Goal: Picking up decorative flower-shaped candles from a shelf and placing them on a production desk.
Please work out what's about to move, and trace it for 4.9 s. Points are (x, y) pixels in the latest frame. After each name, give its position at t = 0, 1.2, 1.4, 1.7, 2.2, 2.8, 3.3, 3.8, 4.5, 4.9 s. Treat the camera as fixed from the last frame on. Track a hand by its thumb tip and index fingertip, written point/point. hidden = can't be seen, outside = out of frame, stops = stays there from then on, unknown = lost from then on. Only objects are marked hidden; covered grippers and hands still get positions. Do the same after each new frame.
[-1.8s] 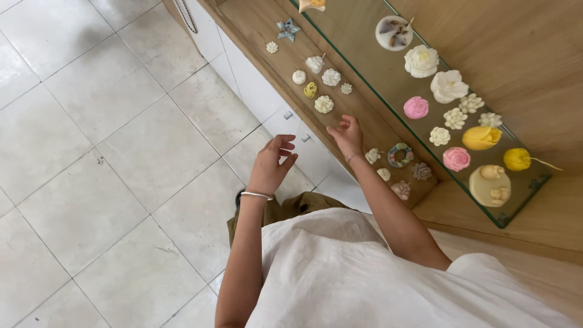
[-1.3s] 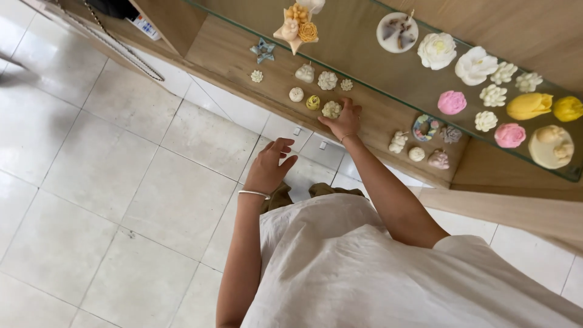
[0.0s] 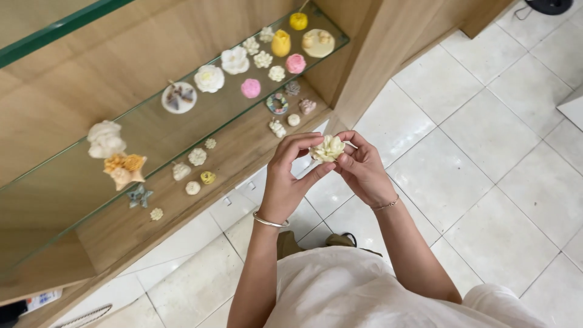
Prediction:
cream flower-shaped candle: (329, 149) (573, 179) outside outside outside outside outside outside outside outside
left hand: (333, 166)/(321, 139) outside outside outside outside outside outside outside outside outside
right hand: (341, 154)/(335, 139) outside/(582, 167) outside outside outside outside outside outside outside outside

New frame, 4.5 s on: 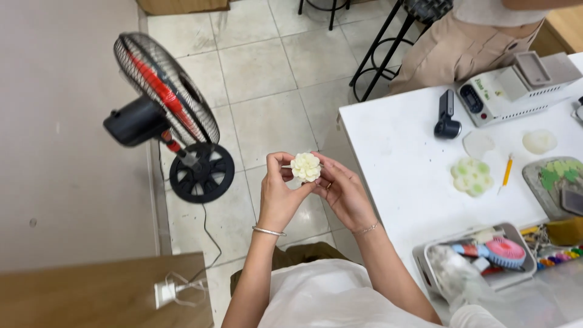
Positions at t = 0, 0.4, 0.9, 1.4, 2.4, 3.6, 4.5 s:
cream flower-shaped candle: (306, 167) (303, 67) outside outside outside outside outside
left hand: (317, 179)/(290, 160) (309, 75)/(290, 59) outside outside outside outside outside
right hand: (330, 164)/(313, 155) (308, 78)/(313, 67) outside outside outside outside outside

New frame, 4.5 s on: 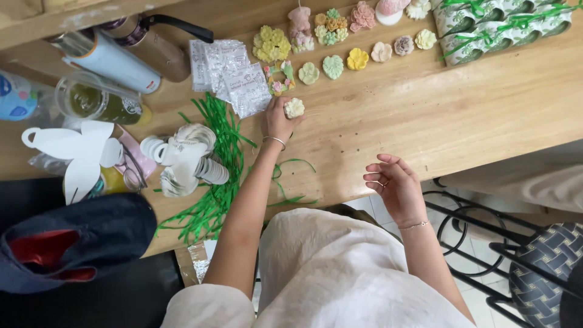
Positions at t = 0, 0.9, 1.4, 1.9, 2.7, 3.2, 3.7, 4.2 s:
left hand: (304, 117)/(290, 101) (298, 110)/(279, 93) (394, 160)/(402, 150) outside outside outside outside outside
right hand: (387, 164)/(381, 158) (380, 153)/(375, 146) (447, 201)/(444, 194) outside outside outside outside outside

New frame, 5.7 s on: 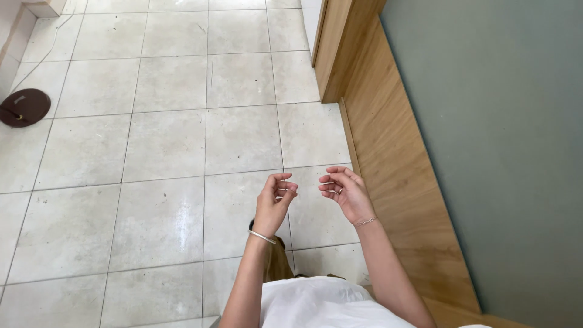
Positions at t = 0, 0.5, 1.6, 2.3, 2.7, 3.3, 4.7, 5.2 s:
left hand: (292, 188)/(289, 176) (264, 42)/(264, 35) outside outside outside outside outside outside
right hand: (335, 173)/(329, 171) (295, 48)/(292, 47) outside outside outside outside outside outside

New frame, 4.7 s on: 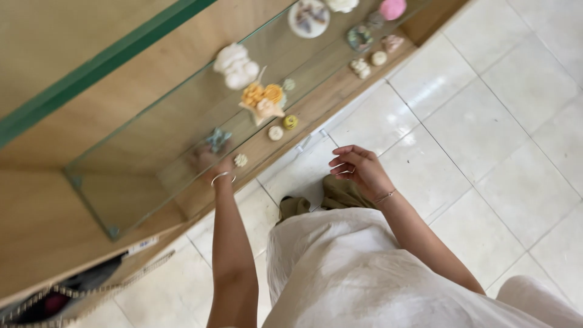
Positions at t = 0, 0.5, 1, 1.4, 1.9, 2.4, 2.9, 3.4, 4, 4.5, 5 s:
light blue star-shaped candle: (218, 139) (316, 147) (540, 147) outside outside outside outside outside outside outside outside
left hand: (229, 142)/(211, 148) (316, 161)/(309, 157) (550, 163)/(532, 141) outside outside outside outside outside outside outside outside
right hand: (344, 153)/(336, 154) (372, 150)/(363, 150) (562, 144)/(531, 129) outside outside outside outside outside outside outside outside

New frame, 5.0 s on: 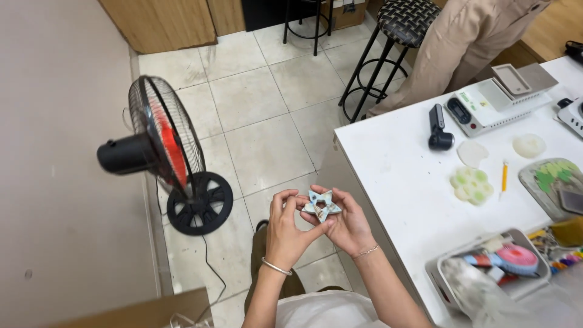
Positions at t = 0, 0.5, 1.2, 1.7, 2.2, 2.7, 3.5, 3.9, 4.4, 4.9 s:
light blue star-shaped candle: (321, 205) (301, 74) outside outside outside outside outside outside outside outside
left hand: (329, 222)/(304, 203) (301, 82)/(288, 65) outside outside outside outside outside outside outside outside
right hand: (335, 188)/(312, 188) (316, 68)/(301, 65) outside outside outside outside outside outside outside outside

